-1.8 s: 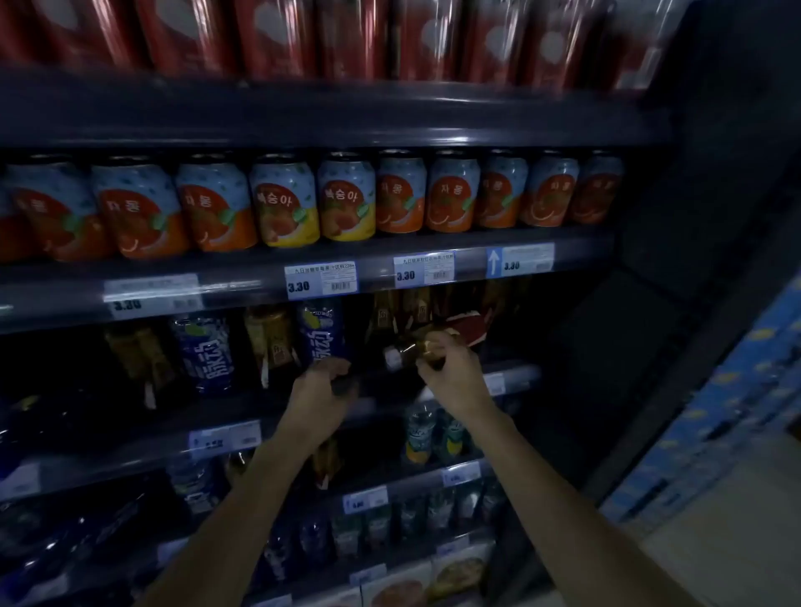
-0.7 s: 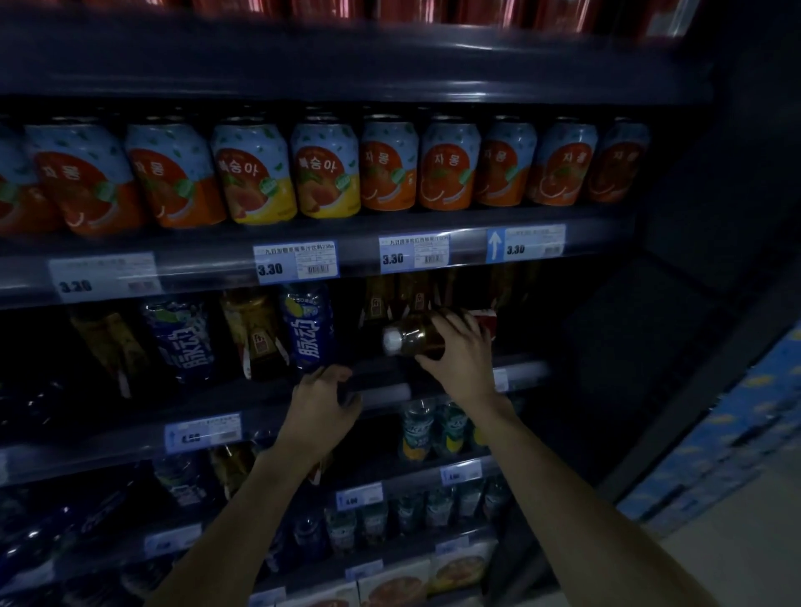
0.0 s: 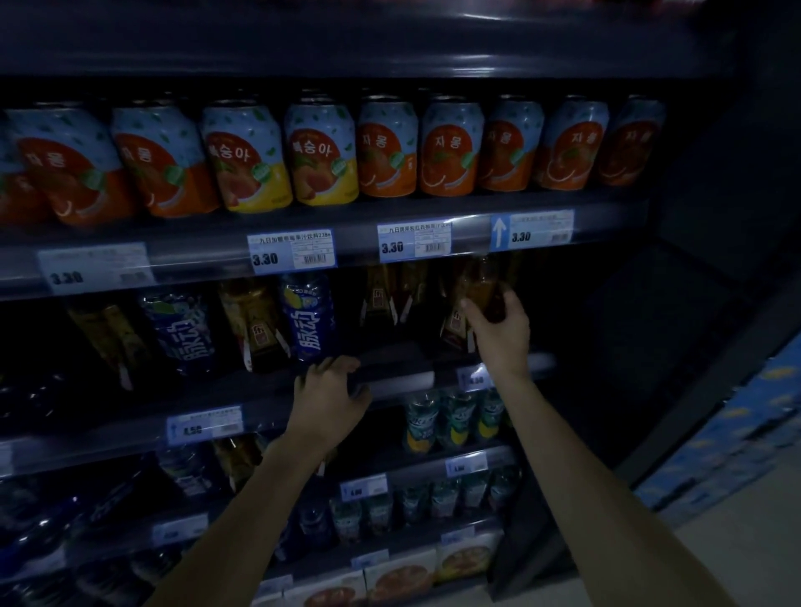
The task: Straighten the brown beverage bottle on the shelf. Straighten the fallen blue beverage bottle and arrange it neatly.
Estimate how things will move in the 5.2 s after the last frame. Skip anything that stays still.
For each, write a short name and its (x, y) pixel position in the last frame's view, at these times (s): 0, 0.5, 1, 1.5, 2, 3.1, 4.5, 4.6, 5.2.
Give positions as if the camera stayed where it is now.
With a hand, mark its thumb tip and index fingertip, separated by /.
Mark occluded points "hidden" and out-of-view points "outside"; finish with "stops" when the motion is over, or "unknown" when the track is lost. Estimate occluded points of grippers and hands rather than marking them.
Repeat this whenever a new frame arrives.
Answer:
brown beverage bottle: (473, 304) (475, 295) (468, 290) (462, 288) (460, 285) (460, 285) (460, 285) (460, 285) hidden
blue bottle with yellow fruit label: (31, 398) (31, 398) (31, 398) (31, 398) (31, 398) (59, 383) outside outside outside
left hand: (367, 383)/(358, 360) (383, 382)/(376, 358) (386, 382)/(376, 358) (377, 374)/(368, 350) (288, 370)/(278, 346) outside outside outside outside
right hand: (463, 300)/(482, 288) (472, 314)/(491, 306) (454, 306)/(478, 294) (450, 303)/(471, 295) (374, 324)/(401, 305) (112, 425)/(152, 389) (126, 434)/(159, 392) stops

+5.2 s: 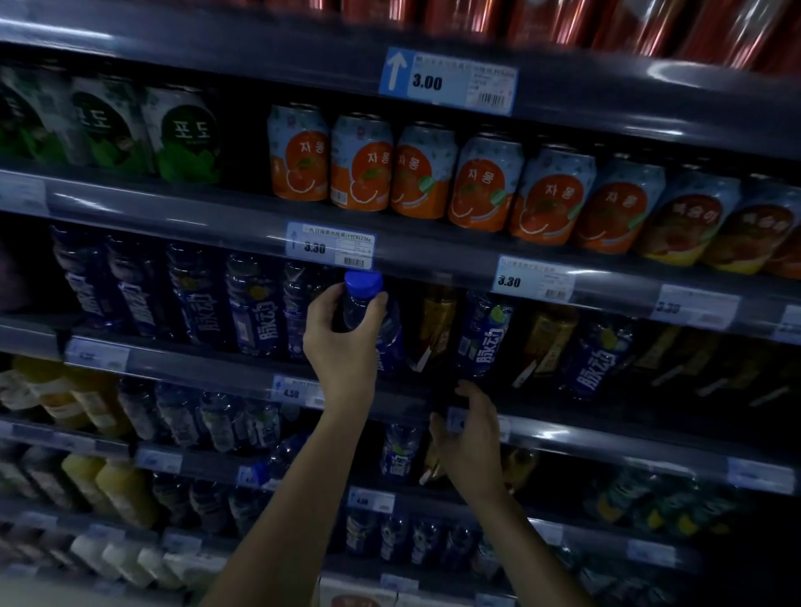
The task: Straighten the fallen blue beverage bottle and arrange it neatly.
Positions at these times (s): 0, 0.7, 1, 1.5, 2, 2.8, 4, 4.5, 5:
blue bottle with lime label: (282, 459) (282, 459) (282, 459) (282, 459) (282, 459) (282, 459) (306, 451) (304, 451) (320, 435)
left hand: (378, 295)/(347, 283) (390, 338)/(355, 319) (396, 348)/(356, 327) (388, 349)/(354, 327) (382, 349)/(353, 328) (338, 440)/(323, 420) (278, 478)/(262, 467) (292, 455)/(272, 439) (325, 415)/(304, 401)
right hand: (432, 412)/(456, 381) (437, 415)/(457, 383) (438, 415)/(456, 383) (438, 416)/(457, 383) (440, 416)/(457, 385) (420, 428)/(439, 399) (356, 502)/(369, 479) stops

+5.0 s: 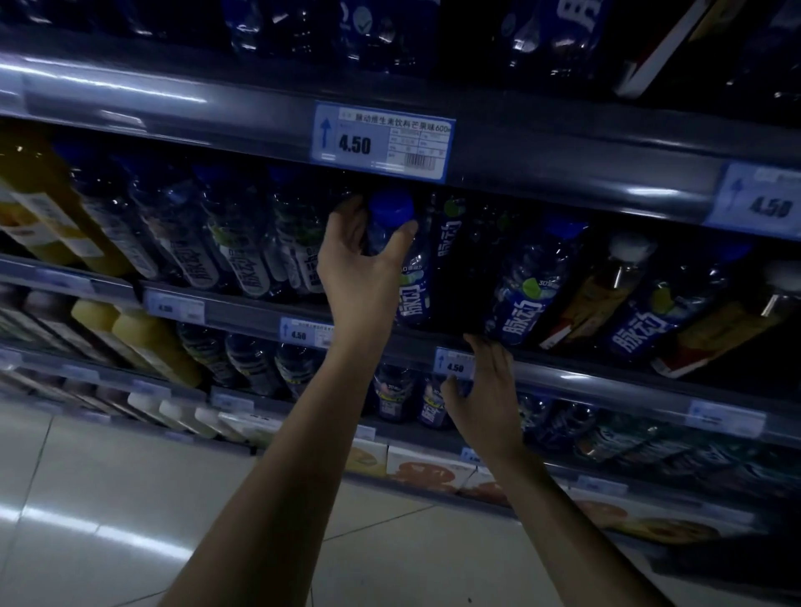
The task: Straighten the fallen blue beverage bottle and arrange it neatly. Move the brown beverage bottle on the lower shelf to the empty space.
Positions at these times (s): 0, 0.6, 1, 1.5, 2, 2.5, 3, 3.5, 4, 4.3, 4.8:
blue bottle with lime label: (400, 260) (419, 258) (423, 256) (439, 253) (443, 260) stops
brown beverage bottle: (593, 298) (593, 298) (593, 298) (593, 298) (593, 298) (593, 298) (601, 294) (591, 292) (590, 301) (608, 300) (718, 344)
brown beverage bottle: (723, 325) (723, 325) (723, 325) (723, 325) (723, 325) (723, 325) (729, 322) (729, 321) (728, 328) (747, 338) outside
left hand: (412, 222)/(370, 201) (430, 288)/(385, 262) (431, 295)/(399, 273) (444, 284)/(411, 263) (465, 312)/(441, 292) (617, 356)/(575, 311) (610, 332)/(562, 299) (607, 323)/(553, 297) (602, 340)/(556, 305) (619, 346)/(572, 304) (722, 415)/(661, 350)
right hand: (451, 374)/(468, 334) (447, 377)/(464, 336) (448, 377)/(465, 334) (452, 378)/(465, 335) (487, 369)/(508, 332) (652, 366)/(684, 353) (682, 349)/(742, 336) (683, 344)/(737, 331) (678, 352)/(729, 338) (694, 363)/(752, 344) outside

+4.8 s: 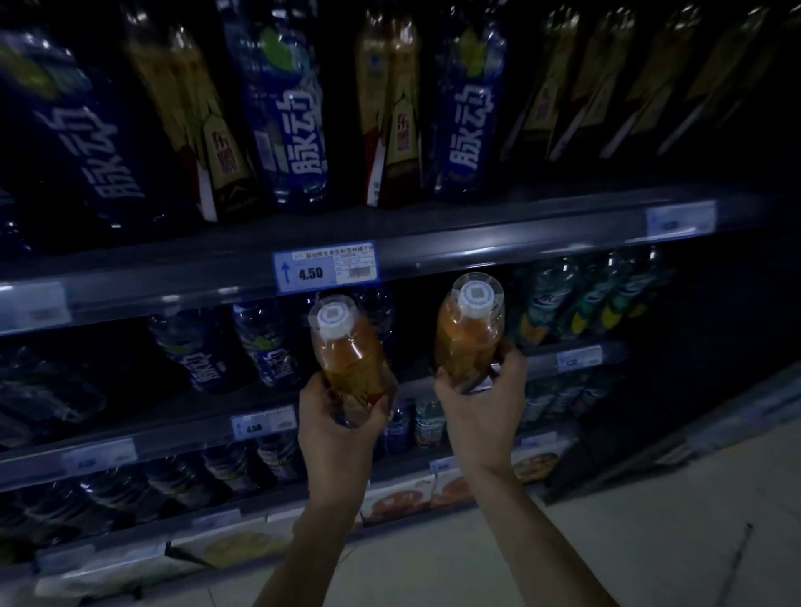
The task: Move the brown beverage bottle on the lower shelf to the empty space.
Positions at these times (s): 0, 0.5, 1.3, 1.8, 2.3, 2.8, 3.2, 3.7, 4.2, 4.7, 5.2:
brown beverage bottle: (350, 357) (480, 261) (609, 93) (596, 99) (595, 106) (598, 119) (652, 115) (699, 110) (707, 106) (710, 115) (710, 115)
brown beverage bottle: (468, 338) (631, 246) (742, 85) (739, 85) (704, 95) (704, 103) (755, 99) (784, 95) (797, 87) stops
left hand: (386, 398)/(341, 368) (530, 316)/(464, 263) (674, 130)/(587, 114) (646, 133)/(559, 100) (647, 134)/(564, 102) (635, 165)/(574, 127) (685, 161)/(629, 125) (737, 141)/(672, 115) (725, 151)/(670, 118) (614, 144)/(571, 122) (323, 175)/(274, 152)
right hand: (438, 372)/(485, 339) (572, 296)/(641, 254) (698, 137)/(730, 116) (695, 119)/(752, 98) (666, 126)/(722, 102) (669, 139)/(721, 116) (718, 137)/(768, 115) (745, 135)/(763, 130) (757, 134)/outside (683, 129)/(730, 106) (431, 157)/(477, 132)

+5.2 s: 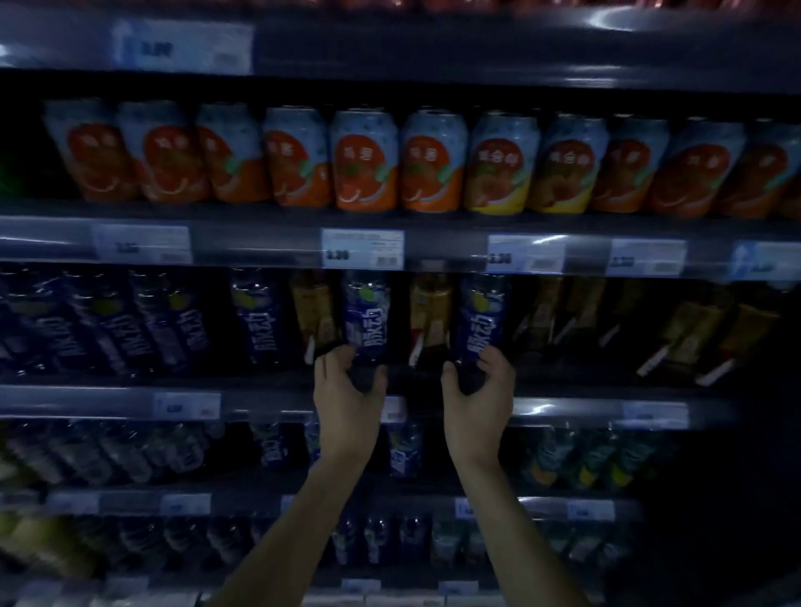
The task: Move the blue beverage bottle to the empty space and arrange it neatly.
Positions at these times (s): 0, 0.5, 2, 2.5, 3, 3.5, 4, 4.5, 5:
brown beverage bottle: (314, 315) (314, 315) (315, 313) (313, 310) (309, 318) (335, 327) (448, 360) (543, 344) (568, 322)
brown beverage bottle: (431, 318) (431, 318) (430, 320) (431, 321) (429, 322) (461, 332) (546, 368) (637, 361) (646, 332)
left hand: (381, 364)/(356, 346) (325, 349)/(292, 326) (337, 324)/(293, 323) (340, 319)/(292, 316) (333, 337)/(293, 328) (360, 352)/(318, 331) (470, 398)/(423, 364) (564, 378)/(512, 349) (589, 344)/(520, 318)
right hand: (448, 361)/(483, 344) (410, 337)/(445, 326) (406, 342)/(446, 328) (406, 343)/(442, 329) (403, 347)/(444, 330) (430, 363)/(473, 344) (509, 405)/(555, 390) (603, 394)/(648, 384) (626, 355)/(670, 344)

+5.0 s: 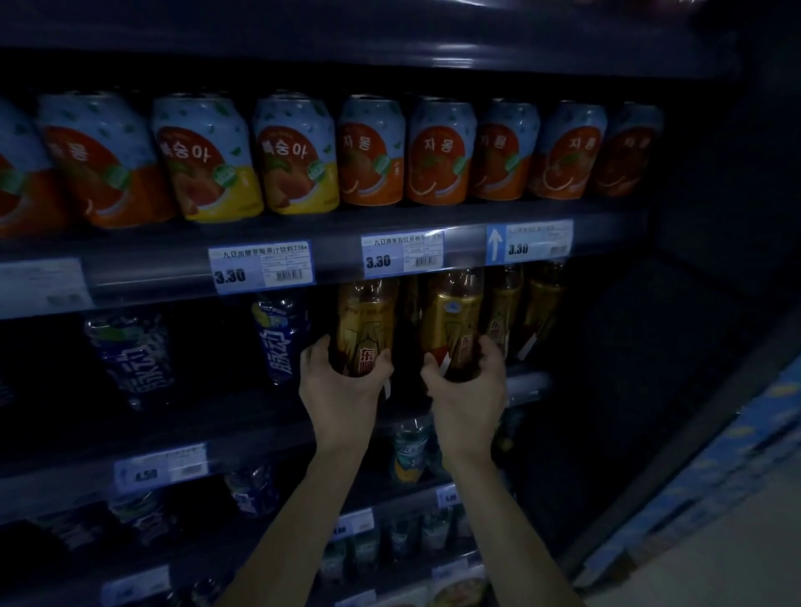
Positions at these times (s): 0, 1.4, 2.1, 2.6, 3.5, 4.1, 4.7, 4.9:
brown beverage bottle: (367, 328) (378, 328) (387, 323) (386, 331) stops
left hand: (389, 348)/(325, 329) (385, 367)/(351, 346) (390, 361)/(355, 341) (295, 381)/(283, 364) outside outside outside outside
right hand: (426, 353)/(472, 332) (421, 359)/(458, 342) (421, 354)/(456, 337) (392, 363)/(417, 344) (108, 399)/(166, 360) (113, 381)/(171, 346) (120, 384)/(176, 347) (121, 386)/(176, 347)

